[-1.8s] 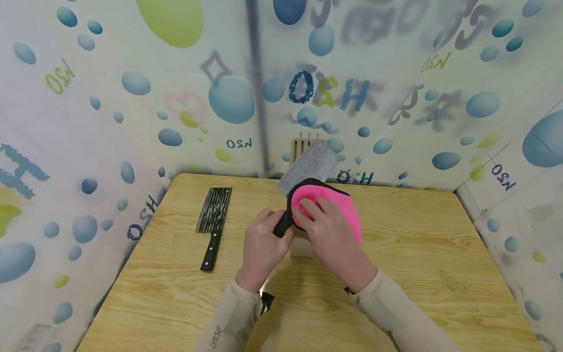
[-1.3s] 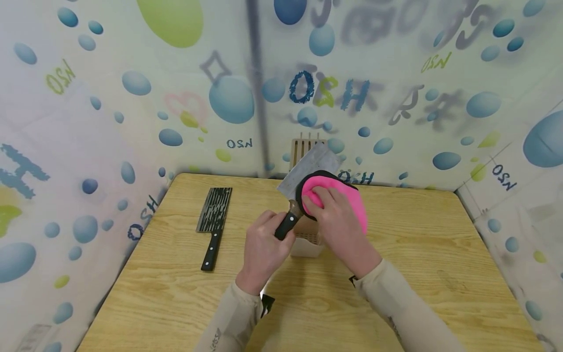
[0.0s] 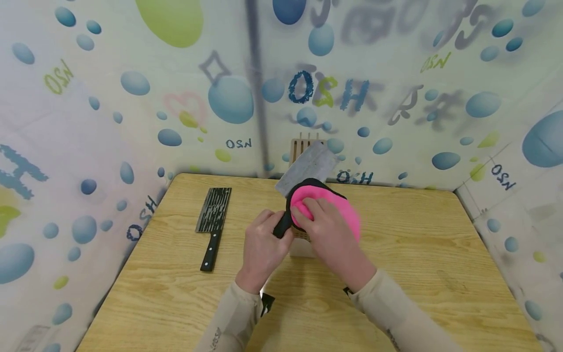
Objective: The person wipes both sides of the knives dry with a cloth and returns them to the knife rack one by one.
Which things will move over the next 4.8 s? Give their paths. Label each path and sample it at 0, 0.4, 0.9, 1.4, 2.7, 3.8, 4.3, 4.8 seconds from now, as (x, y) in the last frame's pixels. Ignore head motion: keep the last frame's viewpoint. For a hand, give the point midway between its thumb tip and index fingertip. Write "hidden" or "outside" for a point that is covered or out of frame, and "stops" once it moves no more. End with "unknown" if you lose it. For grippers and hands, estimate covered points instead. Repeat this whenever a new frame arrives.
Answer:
steel cleaver with black handle: (300, 180) (300, 179) (301, 179) (304, 185) (305, 186) (305, 187) (304, 185) (308, 195)
pink cloth with black trim: (326, 205) (326, 205) (333, 198) (341, 192) (344, 188) (351, 182) (338, 193) (337, 186)
right hand: (293, 216) (292, 215) (306, 203) (316, 196) (323, 193) (326, 186) (312, 201) (312, 190)

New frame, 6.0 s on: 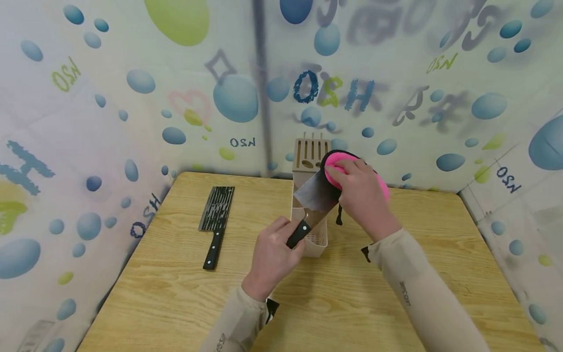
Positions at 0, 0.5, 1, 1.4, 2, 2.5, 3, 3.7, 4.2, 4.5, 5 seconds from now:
pink cloth with black trim: (355, 175) (342, 185) (334, 192) (334, 192) (345, 183) (350, 180) (356, 177) (362, 174) (370, 170) (355, 181) (344, 191)
right hand: (333, 175) (315, 189) (304, 200) (305, 199) (320, 188) (326, 181) (334, 176) (342, 169) (350, 165) (335, 180) (321, 192)

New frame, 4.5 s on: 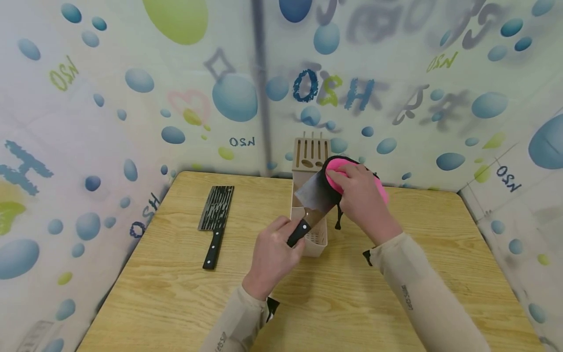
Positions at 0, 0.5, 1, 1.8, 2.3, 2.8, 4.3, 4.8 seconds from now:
steel cleaver with black handle: (318, 197) (311, 197) (316, 196) (316, 196) (313, 202) (315, 200) (315, 194) (310, 186)
pink cloth with black trim: (355, 181) (344, 190) (357, 179) (358, 179) (344, 190) (335, 192) (356, 184) (342, 197)
right hand: (335, 179) (320, 191) (335, 178) (334, 179) (317, 195) (306, 203) (332, 185) (319, 201)

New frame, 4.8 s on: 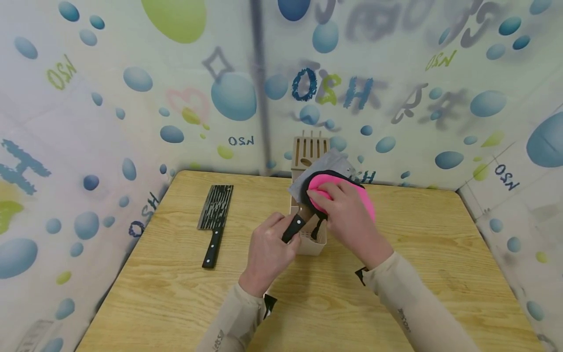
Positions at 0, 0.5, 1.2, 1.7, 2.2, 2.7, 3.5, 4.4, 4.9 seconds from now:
steel cleaver with black handle: (309, 185) (308, 179) (307, 178) (308, 184) (308, 184) (308, 184) (303, 178) (300, 173) (301, 179)
pink cloth with black trim: (340, 196) (336, 200) (337, 201) (349, 191) (356, 182) (359, 181) (340, 193) (326, 201) (335, 192)
left hand: (291, 225) (291, 222) (290, 220) (290, 222) (289, 222) (290, 221) stops
right hand: (318, 199) (306, 209) (308, 206) (326, 193) (337, 181) (336, 178) (315, 195) (294, 210) (313, 197)

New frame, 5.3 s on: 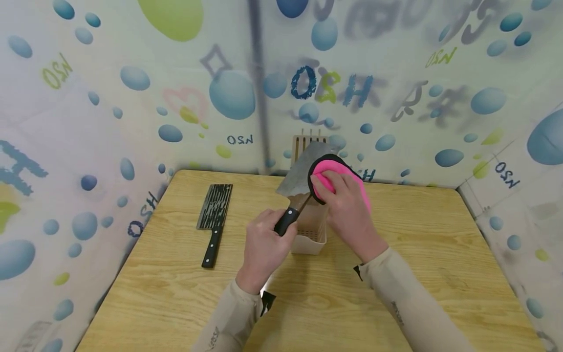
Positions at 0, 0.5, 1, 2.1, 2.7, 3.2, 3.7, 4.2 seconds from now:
steel cleaver with black handle: (302, 181) (301, 182) (304, 182) (297, 160) (293, 155) (294, 148) (291, 146) (282, 146)
pink cloth with black trim: (341, 183) (347, 173) (357, 165) (363, 202) (372, 221) (371, 224) stops
left hand: (287, 220) (288, 221) (286, 222) (268, 204) (264, 187) (265, 176) (264, 171) (258, 164)
right hand: (321, 186) (331, 173) (343, 165) (354, 201) (351, 216) (345, 216) (328, 197) (320, 199)

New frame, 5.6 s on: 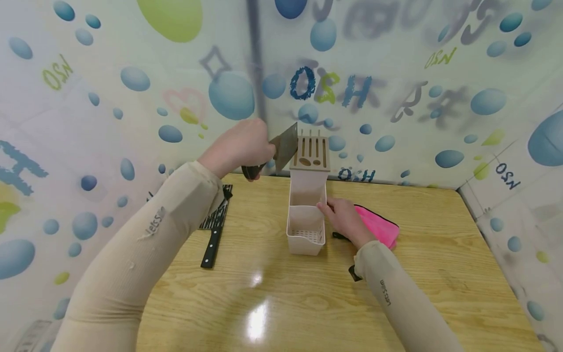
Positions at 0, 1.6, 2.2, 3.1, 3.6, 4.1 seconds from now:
steel cleaver with black handle: (279, 150) (286, 137) hidden (289, 137) stops
left hand: (259, 156) (262, 117) unknown

